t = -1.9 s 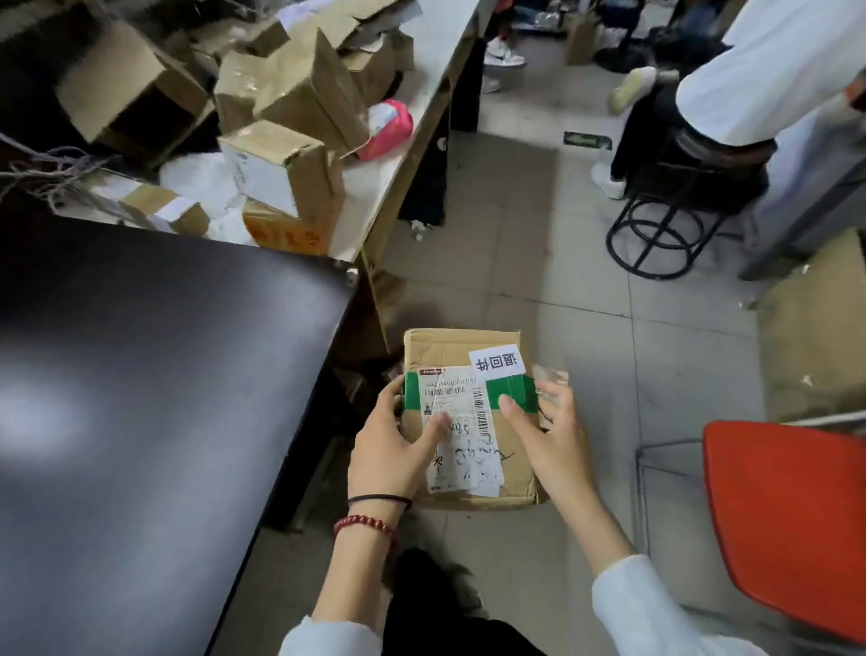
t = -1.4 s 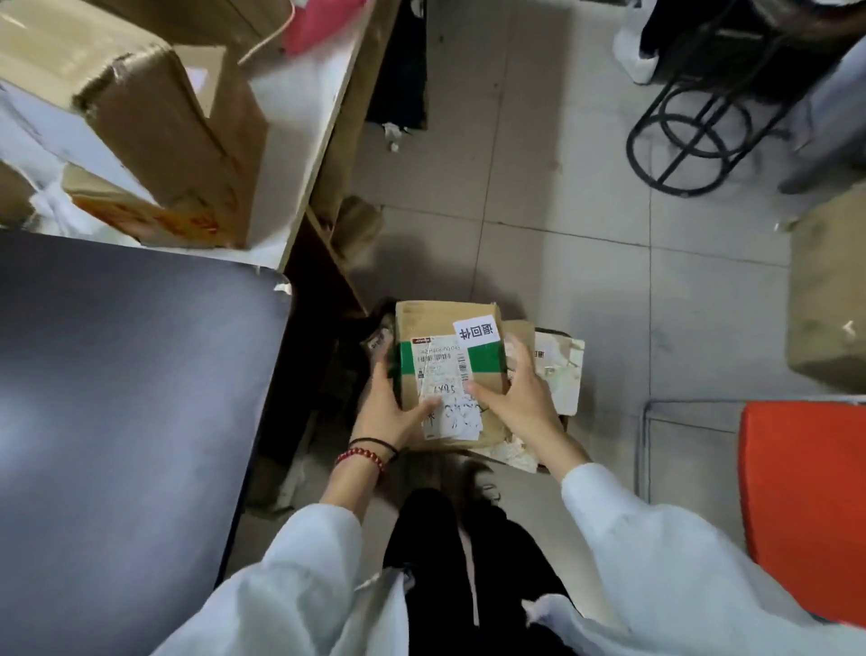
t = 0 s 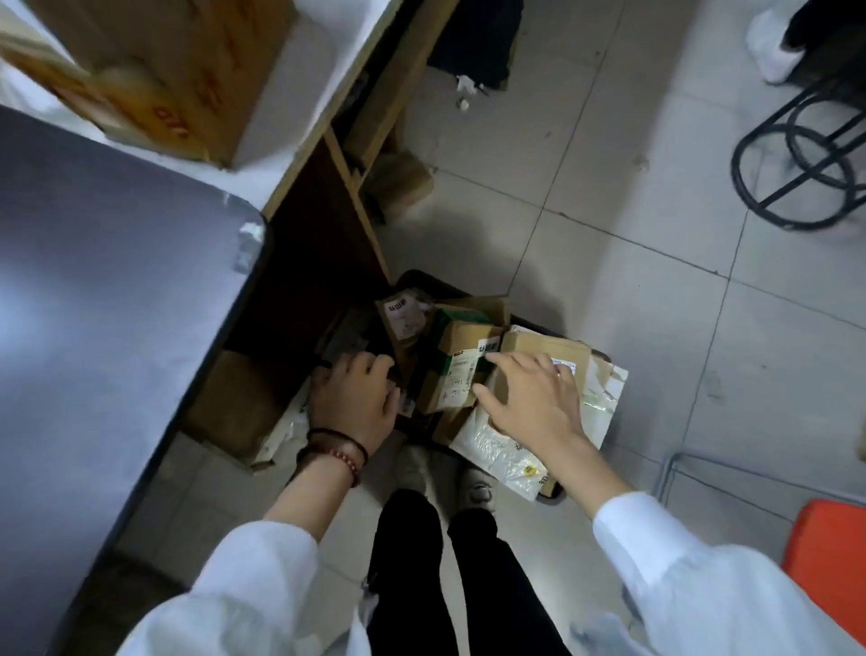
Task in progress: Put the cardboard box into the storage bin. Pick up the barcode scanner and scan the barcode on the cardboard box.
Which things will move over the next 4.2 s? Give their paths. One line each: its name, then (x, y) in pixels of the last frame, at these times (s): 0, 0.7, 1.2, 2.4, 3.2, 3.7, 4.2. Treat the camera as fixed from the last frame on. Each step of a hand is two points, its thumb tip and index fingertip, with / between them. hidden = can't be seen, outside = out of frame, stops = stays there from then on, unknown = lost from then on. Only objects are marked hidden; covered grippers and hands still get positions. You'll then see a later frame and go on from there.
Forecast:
left hand: (393, 390)/(387, 366) outside unknown
right hand: (478, 380)/(488, 347) outside unknown

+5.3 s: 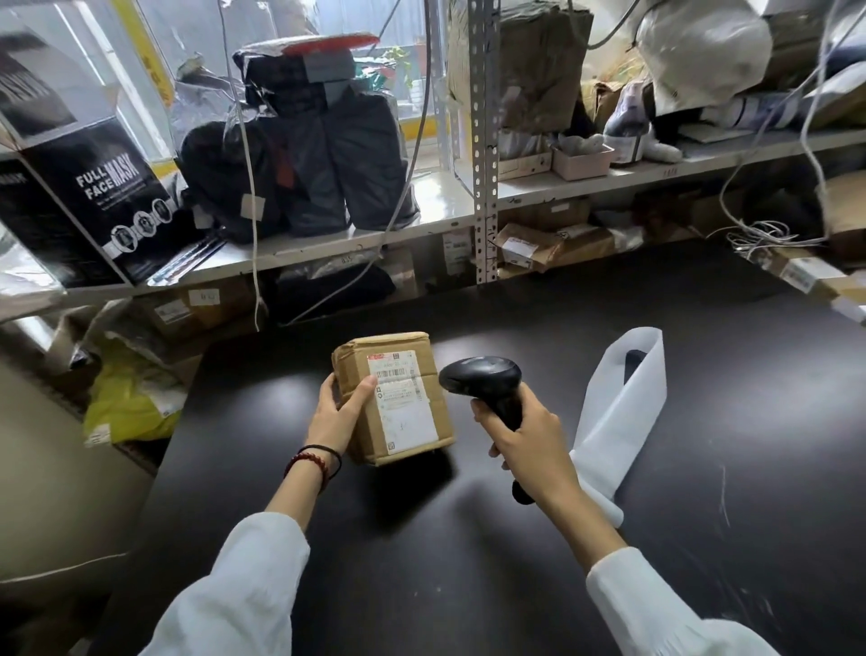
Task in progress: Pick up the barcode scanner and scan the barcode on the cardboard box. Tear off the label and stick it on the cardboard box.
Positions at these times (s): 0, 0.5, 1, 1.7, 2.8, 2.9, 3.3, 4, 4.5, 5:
plain cardboard box with white shipping label: (394, 398) (433, 481) (431, 474) (431, 474) (431, 474) (431, 474) (431, 474) (431, 474) (423, 476) (580, 462)
black barcode scanner: (492, 399) (506, 445) (507, 462) stops
white strip of label paper: (616, 419) (616, 419) (616, 419) (605, 440) (581, 438) (586, 439) (590, 433) stops
white sticker with black Chinese characters: hidden hidden hidden (583, 470) (577, 481) (575, 475) (523, 439) (430, 498) (424, 499) (568, 503)
left hand: (376, 376)/(344, 370) (395, 442)/(385, 432) (538, 435)/(547, 433) (566, 469)/(570, 464) (567, 474)/(559, 474) (567, 472)/(561, 466) (517, 436)/(513, 427) (437, 486)/(421, 471) (429, 514)/(377, 477) (575, 547)/(512, 444)
right hand: (476, 399)/(484, 394) (492, 449)/(509, 448) (607, 448)/(609, 466) (583, 476)/(592, 452) (562, 491)/(577, 447) (563, 485)/(589, 439) (555, 436)/(569, 409) (464, 488)/(481, 460) (457, 493)/(464, 447) (611, 530)/(646, 476)

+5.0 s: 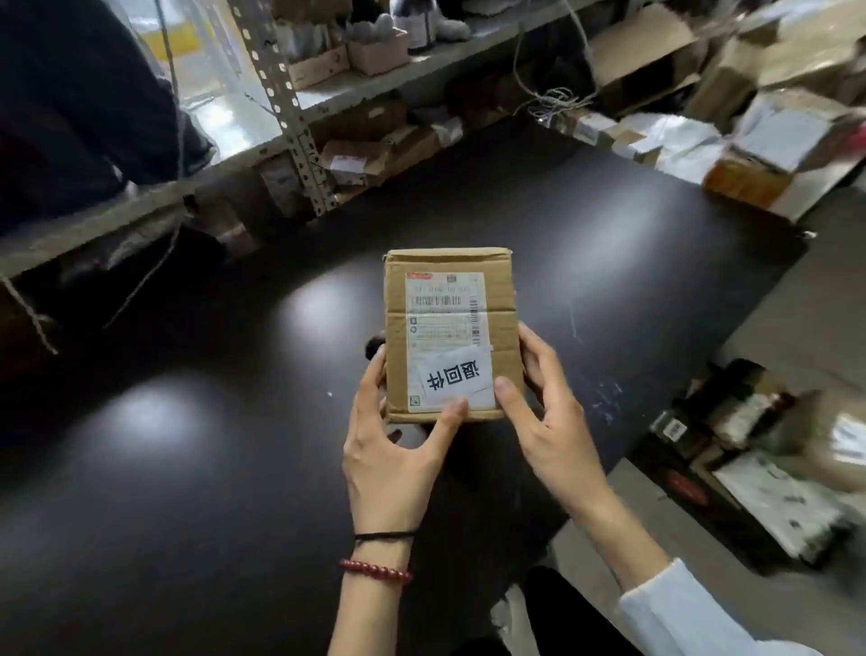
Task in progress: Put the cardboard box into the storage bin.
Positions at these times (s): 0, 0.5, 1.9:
plain cardboard box with white shipping label: (451, 334) outside outside
white sticker with black Chinese characters: (453, 375) (840, 383) outside
left hand: (468, 406)/(389, 346) (857, 421)/(793, 330) outside
right hand: (493, 380)/(507, 324) outside outside

